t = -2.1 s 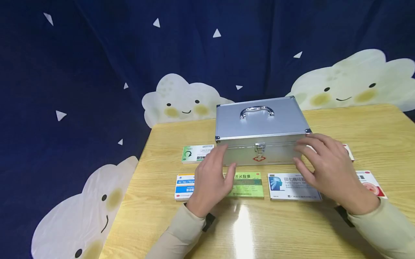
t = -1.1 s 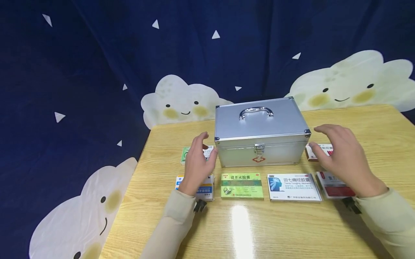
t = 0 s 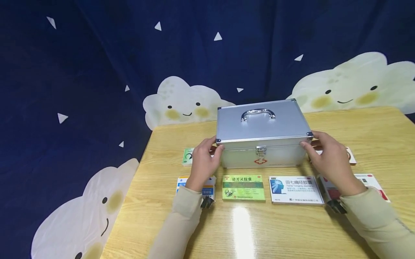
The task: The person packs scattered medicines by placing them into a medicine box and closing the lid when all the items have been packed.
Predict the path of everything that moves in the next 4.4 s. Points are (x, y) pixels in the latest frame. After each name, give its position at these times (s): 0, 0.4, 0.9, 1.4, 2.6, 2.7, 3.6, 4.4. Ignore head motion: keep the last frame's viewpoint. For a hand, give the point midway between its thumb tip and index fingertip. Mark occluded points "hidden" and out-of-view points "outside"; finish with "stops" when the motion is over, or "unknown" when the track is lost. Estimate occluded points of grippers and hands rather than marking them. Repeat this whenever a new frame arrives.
silver metal medicine box with hinged lid: (262, 132) (262, 132) (262, 133) (262, 133) (262, 130) (262, 130) (262, 127) (262, 122)
left hand: (222, 141) (223, 141) (224, 143) (225, 144) (223, 139) (223, 139) (222, 132) (220, 121)
right hand: (307, 138) (307, 138) (308, 140) (308, 139) (309, 134) (309, 134) (311, 128) (310, 114)

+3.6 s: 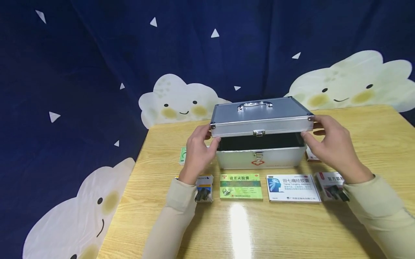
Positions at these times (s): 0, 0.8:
left hand: (219, 131) (217, 120)
right hand: (308, 126) (307, 113)

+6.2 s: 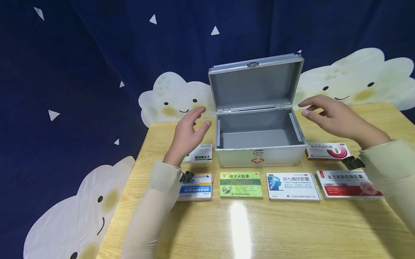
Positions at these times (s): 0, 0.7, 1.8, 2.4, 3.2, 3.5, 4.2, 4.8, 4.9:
left hand: (210, 115) (221, 141) (209, 154) (206, 158) (199, 159) (198, 156) (192, 153) stops
right hand: (302, 110) (301, 128) (297, 133) stops

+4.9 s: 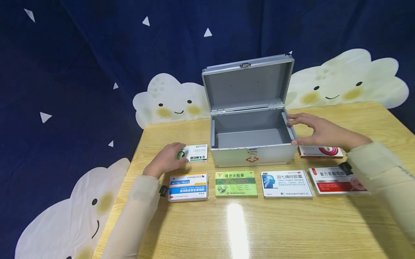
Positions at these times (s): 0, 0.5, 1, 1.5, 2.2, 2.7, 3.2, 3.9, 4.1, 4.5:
small white and green medicine carton: (191, 153) (192, 153) (194, 153) (193, 152) (193, 151) (191, 152) (187, 148) (185, 152) (185, 151) (186, 147)
left hand: (189, 152) (194, 150) (199, 151) (195, 153) (194, 153) (192, 152) (189, 143) (192, 142) (191, 142) (192, 135)

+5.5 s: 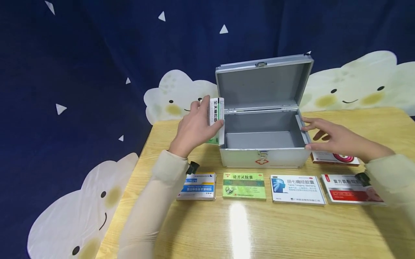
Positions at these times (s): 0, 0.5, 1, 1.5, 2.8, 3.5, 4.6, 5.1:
small white and green medicine carton: (214, 121) (231, 113) (237, 115) (241, 119) (240, 134) (241, 138) stops
left hand: (217, 108) (237, 101) (243, 103) (247, 110) (244, 126) (247, 130) (244, 133) (243, 132)

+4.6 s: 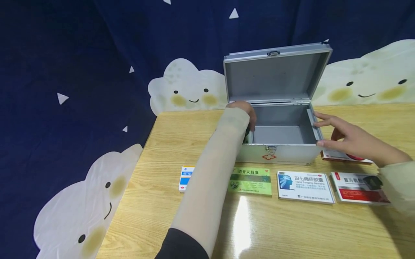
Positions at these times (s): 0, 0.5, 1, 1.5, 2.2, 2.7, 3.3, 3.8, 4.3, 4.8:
left hand: (252, 127) (251, 127) (249, 125) (250, 121) (252, 113) (251, 111) (246, 106) (222, 114) (210, 132) (212, 167)

